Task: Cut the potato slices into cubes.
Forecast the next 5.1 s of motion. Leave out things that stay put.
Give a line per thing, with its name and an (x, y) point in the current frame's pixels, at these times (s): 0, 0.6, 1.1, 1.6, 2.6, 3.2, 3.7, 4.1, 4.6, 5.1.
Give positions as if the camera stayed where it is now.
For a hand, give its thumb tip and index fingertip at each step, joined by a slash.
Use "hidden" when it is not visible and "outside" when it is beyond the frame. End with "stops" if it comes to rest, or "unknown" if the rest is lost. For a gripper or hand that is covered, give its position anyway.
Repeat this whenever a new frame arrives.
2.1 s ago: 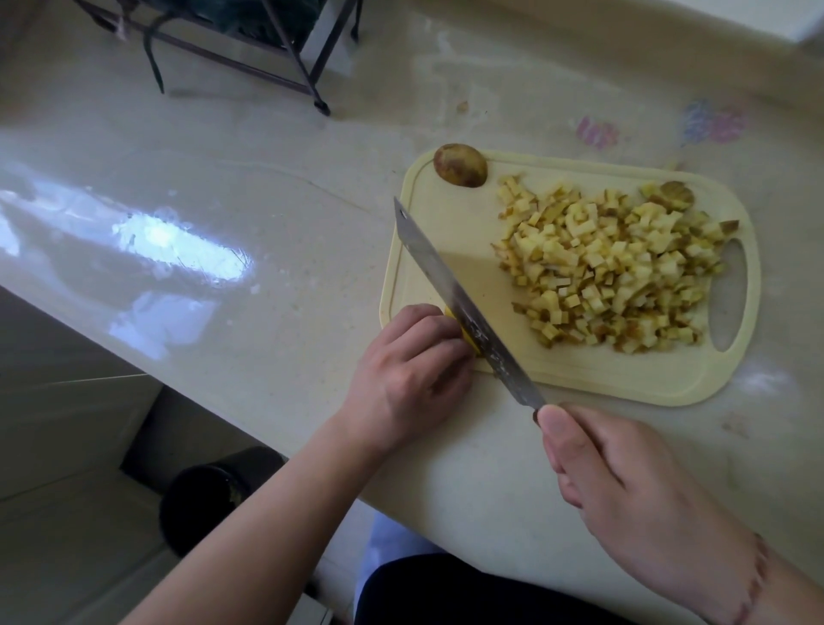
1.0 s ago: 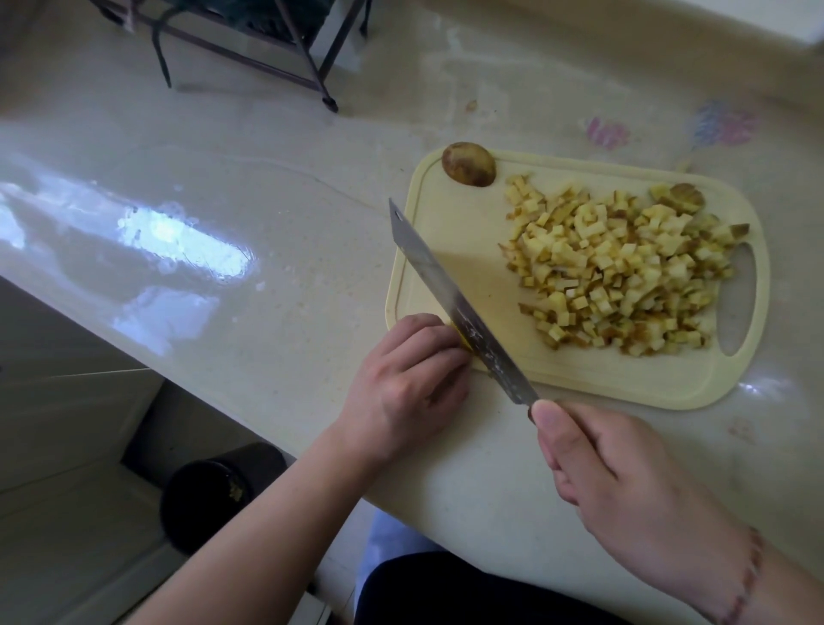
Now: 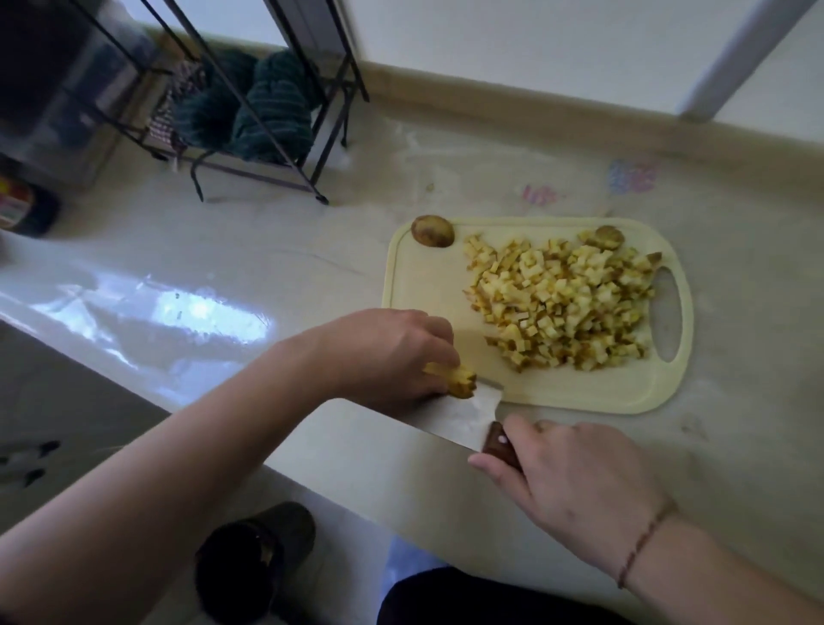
cleaver with wooden handle: (444, 415) (451, 427) (559, 495) (628, 477) (469, 343) (471, 346) (470, 374) (482, 333) (465, 366) (457, 349)
bunch of potato strips: (453, 379) (470, 380) (465, 358) (465, 348) (450, 345) (440, 336) (448, 332) (445, 353) stops
left hand: (450, 381)/(464, 361) (448, 375)/(454, 362) (467, 362)/(482, 326) (462, 366)/(471, 344) (453, 357)/(440, 327) (444, 348)/(440, 338) (443, 347)/(442, 341) (444, 344)/(439, 344) (438, 349)/(436, 349) (439, 352)/(437, 348)
right hand: (476, 452)/(525, 464) (493, 470)/(547, 485) (622, 551)/(653, 551) (709, 527)/(727, 542) (493, 395)/(512, 452) (510, 400)/(529, 443) (506, 432)/(519, 475) (517, 386)/(526, 436) (511, 429)/(527, 473) (498, 400)/(515, 451)

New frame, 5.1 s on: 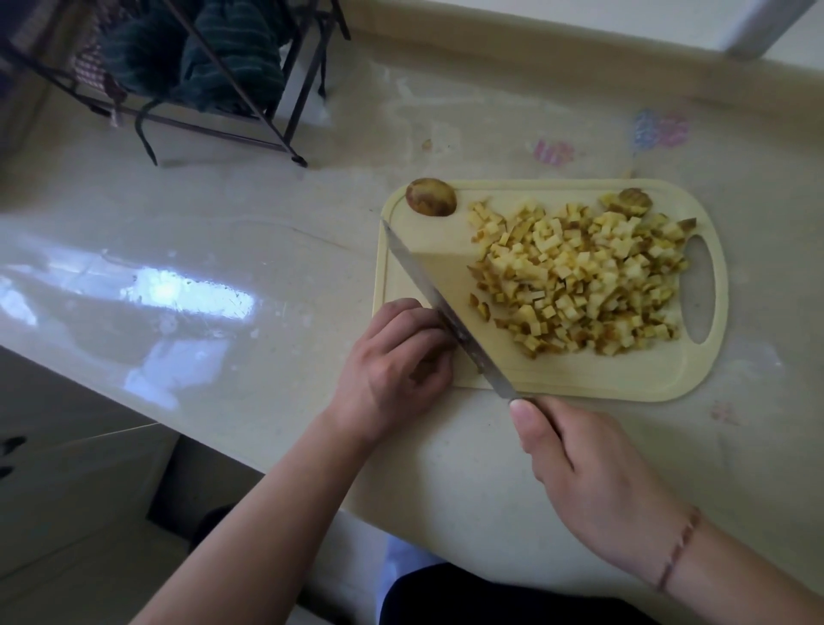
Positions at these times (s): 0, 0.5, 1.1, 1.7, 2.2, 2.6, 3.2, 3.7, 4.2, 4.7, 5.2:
cleaver with wooden handle: (466, 339) (465, 362) (478, 339) (459, 369) (474, 341) (439, 360) (431, 346) (425, 357) (417, 352) (456, 332) (507, 313)
bunch of potato strips: (447, 338) (437, 341) (436, 351) (431, 346) (431, 354) (424, 351) (426, 351) (415, 356) (429, 352) (448, 326) hidden
left hand: (440, 338)/(438, 334) (435, 342)/(431, 340) (433, 338)/(430, 340) (428, 346)/(427, 344) (428, 343)/(425, 346) (419, 348)/(415, 350) (419, 349)/(420, 347) (403, 352)/(401, 356) (412, 354)/(413, 353) (425, 338)/(427, 329) (449, 338)/(447, 338)
right hand: (519, 400)/(536, 454) (525, 440)/(544, 486) (533, 401)/(550, 454) (520, 446)/(527, 474) (530, 399)/(544, 452) (500, 431)/(529, 475) (483, 405)/(513, 457) (487, 424)/(518, 466) (472, 416)/(503, 462) (509, 383)/(536, 436) (558, 361)/(575, 414)

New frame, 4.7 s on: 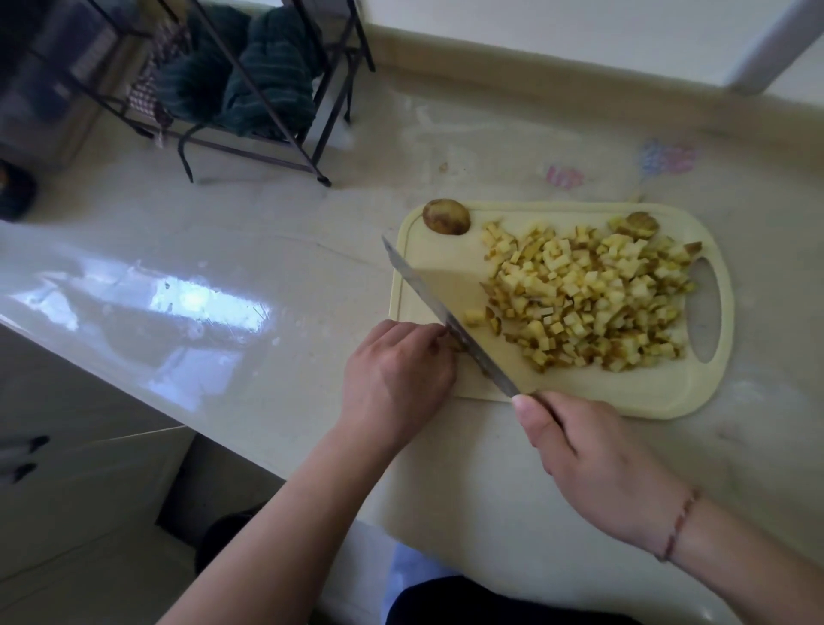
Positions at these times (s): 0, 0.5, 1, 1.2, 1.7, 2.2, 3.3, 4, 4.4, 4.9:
cleaver with wooden handle: (469, 343) (518, 326) (568, 304) (553, 333) (538, 363) (546, 373) (548, 373) (525, 351) (505, 345) (487, 352)
potato end piece with brown skin: (445, 216) (445, 216) (445, 216) (445, 216) (445, 216) (445, 216) (443, 222) (423, 310) (449, 339) (451, 342)
left hand: (439, 349)/(441, 341) (461, 349)/(459, 350) (466, 325)/(472, 318) (500, 338)/(502, 332) (539, 291)/(520, 297) (607, 329)/(570, 194) (449, 226)/(445, 204) (433, 297)/(408, 286) (449, 329)/(423, 314) (454, 355)/(454, 338)
right hand: (519, 392)/(544, 446) (567, 373)/(583, 426) (643, 372)/(661, 410) (614, 390)/(634, 382) (576, 410)/(604, 388) (580, 415)/(608, 387) (602, 442)/(614, 407) (573, 383)/(557, 437) (546, 391)/(551, 448) (532, 411)/(542, 458)

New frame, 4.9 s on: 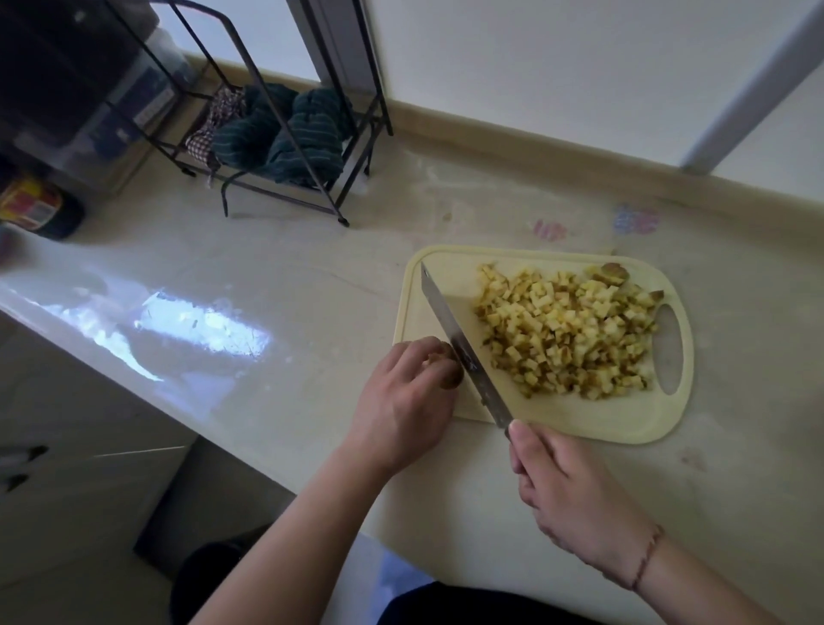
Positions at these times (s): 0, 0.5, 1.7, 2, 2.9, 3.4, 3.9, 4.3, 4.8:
cleaver with wooden handle: (478, 374) (475, 387) (465, 377) (454, 351) (439, 348) (445, 347) (436, 365) (432, 363) (432, 350)
potato end piece with brown skin: (447, 367) (451, 360) (445, 362) (443, 361) (435, 364) (436, 366) (429, 370) stops
left hand: (449, 379)/(449, 364) (444, 370)/(450, 365) (434, 373)/(438, 363) (435, 372)/(437, 361) (429, 366)/(432, 367) (424, 376)/(427, 374) stops
right hand: (513, 423)/(523, 470) (515, 453)/(520, 500) (497, 427)/(509, 486) (488, 398)/(498, 450) (473, 393)/(484, 445) (481, 400)/(495, 453) (472, 414)/(486, 467) (470, 415)/(483, 461) (468, 390)/(484, 441)

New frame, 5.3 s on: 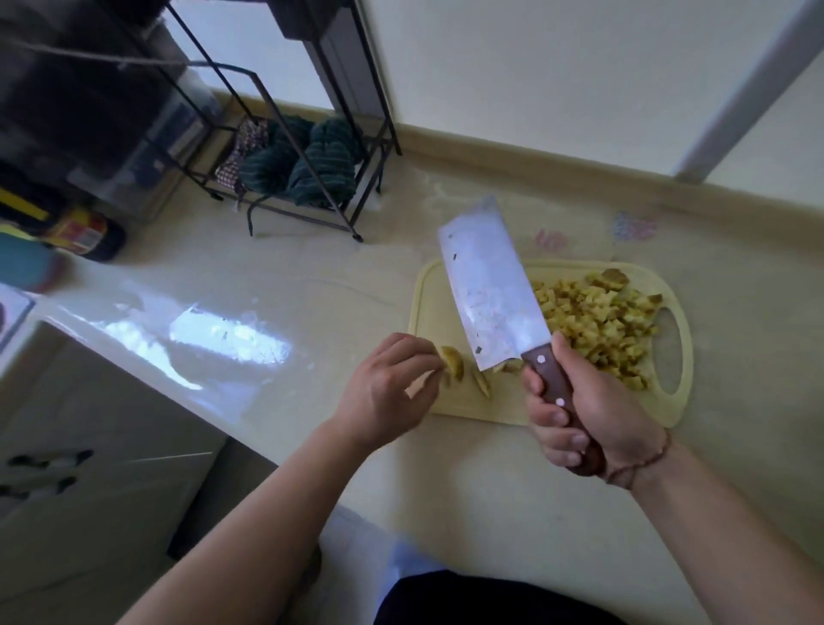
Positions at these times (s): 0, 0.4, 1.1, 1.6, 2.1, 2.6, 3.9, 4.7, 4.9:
cleaver with wooden handle: (507, 316) (486, 328) (536, 350) (557, 407) (555, 417) (560, 432) (525, 423) stops
potato end piece with brown skin: (451, 362) (470, 375) (425, 367) (435, 317) (445, 329) (437, 342) (447, 350) stops
left hand: (434, 364)/(435, 362) (422, 333)/(467, 346) (424, 365)/(439, 347) (446, 317)/(450, 300) (424, 312)/(427, 305) (415, 339)/(422, 323) (435, 348)/(430, 325) (418, 358)/(441, 343) (435, 365)/(423, 355)
right hand: (554, 329)/(538, 386) (532, 345)/(513, 400) (559, 386)/(504, 413) (603, 448)/(567, 509) (601, 468)/(564, 536) (605, 494)/(569, 557) (564, 479)/(536, 544) (563, 475)/(533, 540) (562, 476)/(533, 536)

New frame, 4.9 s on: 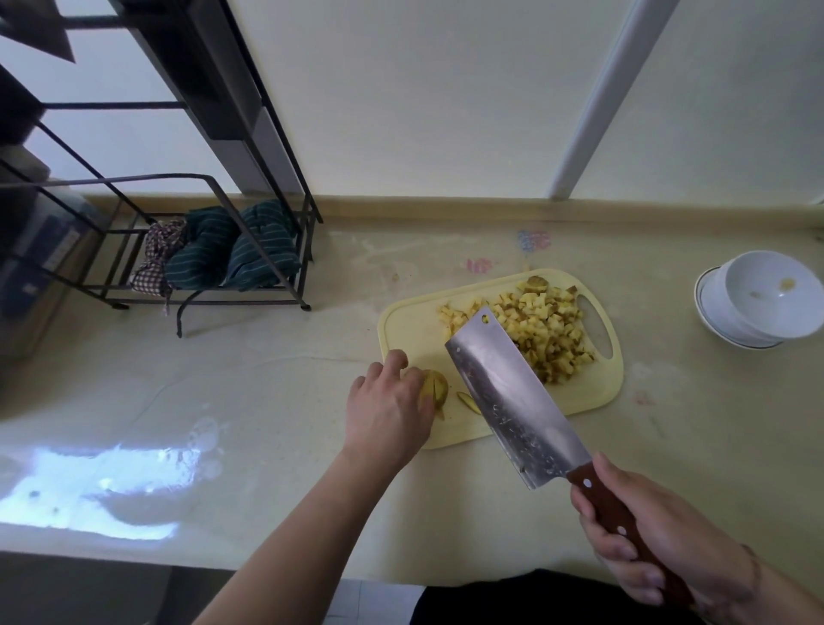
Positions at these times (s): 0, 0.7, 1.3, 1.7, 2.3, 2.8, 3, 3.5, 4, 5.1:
cleaver with wooden handle: (537, 425) (537, 421) (539, 422) (543, 421) (543, 421) (543, 419) (547, 418) (546, 417) (549, 417) (553, 414)
potato end piece with brown skin: (433, 389) (442, 388) (449, 390) (450, 385) (449, 372) (440, 381) (436, 382) (433, 388) (430, 378) (444, 379)
left hand: (423, 404)/(411, 398) (432, 399)/(423, 395) (439, 388)/(433, 378) (450, 395)/(436, 396) (434, 396)/(448, 377) (446, 397)/(451, 391) (446, 397)/(450, 395) (442, 385)/(444, 378) (432, 388)/(427, 366) (444, 411)/(441, 414)
right hand: (585, 449)/(581, 511) (585, 446)/(581, 510) (587, 448)/(584, 510) (589, 447)/(588, 511) (589, 448)/(585, 509) (586, 435)/(585, 507) (594, 443)/(587, 504) (593, 440)/(588, 503) stops

